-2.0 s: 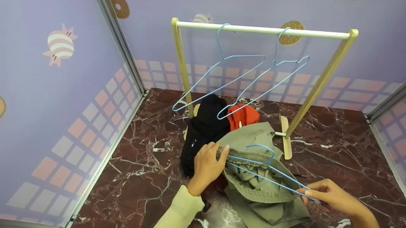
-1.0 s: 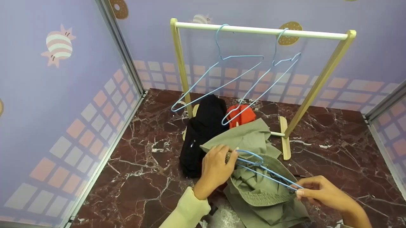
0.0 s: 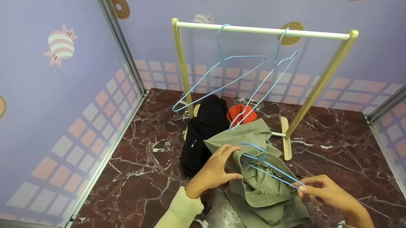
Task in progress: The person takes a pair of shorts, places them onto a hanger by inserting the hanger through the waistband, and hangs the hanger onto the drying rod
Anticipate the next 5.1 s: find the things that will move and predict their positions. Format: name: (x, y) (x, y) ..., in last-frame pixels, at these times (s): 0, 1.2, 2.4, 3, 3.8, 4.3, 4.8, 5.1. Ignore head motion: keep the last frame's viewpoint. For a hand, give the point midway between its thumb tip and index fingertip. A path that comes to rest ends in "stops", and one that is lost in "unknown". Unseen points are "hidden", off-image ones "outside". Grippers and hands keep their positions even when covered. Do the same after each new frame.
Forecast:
olive green shorts: (260, 176) (260, 176) (260, 177) (259, 176) (261, 178) (260, 180) (258, 185) (264, 182)
blue wire hanger: (261, 167) (263, 175) (258, 172) (258, 172) (255, 171) (252, 170) (248, 178) (249, 175)
left hand: (240, 159) (246, 165) (240, 161) (241, 161) (239, 161) (237, 161) (232, 171) (233, 165)
right hand: (296, 185) (301, 189) (304, 166) (288, 175) (289, 177) (303, 172) (303, 170) (311, 167)

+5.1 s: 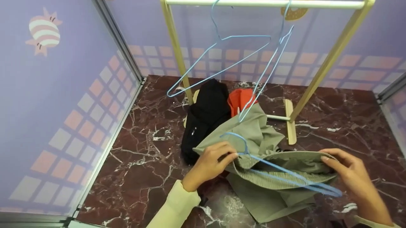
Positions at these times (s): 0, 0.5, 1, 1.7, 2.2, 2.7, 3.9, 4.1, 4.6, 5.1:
olive green shorts: (266, 169) (267, 168) (269, 168) (262, 167) (262, 166) (263, 169) (264, 167) (268, 167) (275, 169) (292, 174)
blue wire hanger: (251, 163) (248, 156) (259, 159) (260, 157) (261, 157) (264, 157) (271, 156) (278, 156) (289, 160) (317, 155)
left hand: (233, 153) (233, 149) (242, 151) (245, 146) (247, 145) (248, 146) (240, 141) (239, 141) (242, 140) (238, 132)
right hand: (315, 152) (326, 152) (321, 148) (294, 144) (295, 163) (294, 161) (309, 162) (317, 163) (332, 168) (360, 168)

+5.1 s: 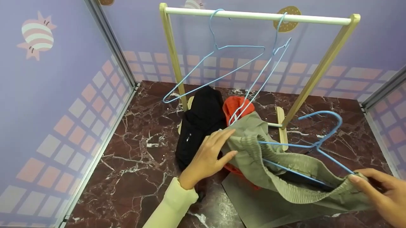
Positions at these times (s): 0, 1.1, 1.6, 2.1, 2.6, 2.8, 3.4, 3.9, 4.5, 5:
olive green shorts: (285, 181) (301, 158) (302, 151) (301, 146) (298, 137) (297, 134) (295, 130) (292, 127) (290, 128) (291, 131)
blue wire hanger: (309, 161) (344, 126) (338, 114) (330, 102) (321, 89) (319, 84) (312, 76) (308, 71) (302, 75) (302, 75)
left hand: (234, 139) (232, 141) (232, 146) (233, 150) (234, 152) (233, 152) (230, 156) (229, 155) (238, 161) (239, 162)
right hand: (349, 174) (365, 162) (354, 149) (342, 136) (332, 121) (330, 116) (324, 103) (321, 98) (314, 99) (311, 101)

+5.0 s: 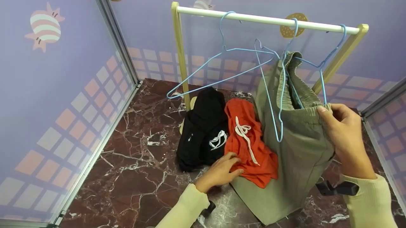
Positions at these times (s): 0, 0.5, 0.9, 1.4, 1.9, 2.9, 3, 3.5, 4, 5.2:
orange-red shorts with white drawstring: (249, 146) (248, 146) (249, 147) (249, 147) (250, 147) (248, 144) (248, 144) (248, 146) (250, 148) (258, 156)
left hand: (240, 163) (242, 162) (243, 159) (245, 155) (246, 154) (256, 160) (256, 160) (258, 162) (250, 161) (238, 151)
right hand: (316, 105) (329, 104) (341, 111) (310, 134) (285, 144) (257, 150) (257, 150) (258, 150) (269, 149) (275, 146)

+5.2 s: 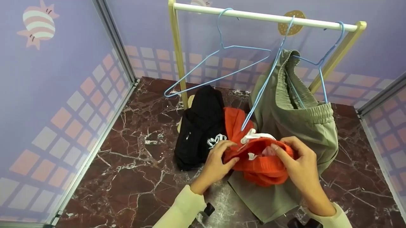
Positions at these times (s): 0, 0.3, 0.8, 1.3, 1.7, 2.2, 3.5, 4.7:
orange-red shorts with white drawstring: (256, 154) (259, 156) (264, 159) (259, 161) (250, 163) (242, 168) (241, 171) (240, 172)
left hand: (236, 149) (235, 150) (228, 149) (218, 150) (219, 154) (217, 145) (221, 142) (221, 144)
right hand: (273, 144) (276, 145) (286, 145) (287, 145) (275, 148) (264, 152) (261, 142) (269, 112)

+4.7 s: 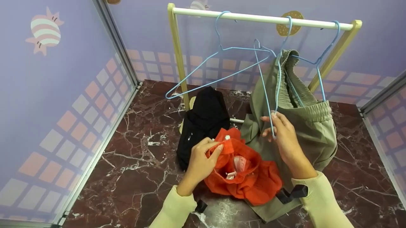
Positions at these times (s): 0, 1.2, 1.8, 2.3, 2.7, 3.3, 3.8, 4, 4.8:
blue wire hanger: (272, 74) (282, 69) (286, 69) (292, 72) (293, 78) (302, 85) (309, 91) (310, 92) (299, 105)
left hand: (221, 143) (221, 144) (221, 143) (221, 143) (219, 142) (212, 138) (211, 137) (209, 136) (206, 135)
right hand: (268, 111) (278, 110) (284, 111) (291, 116) (294, 124) (304, 134) (312, 141) (312, 143) (310, 153)

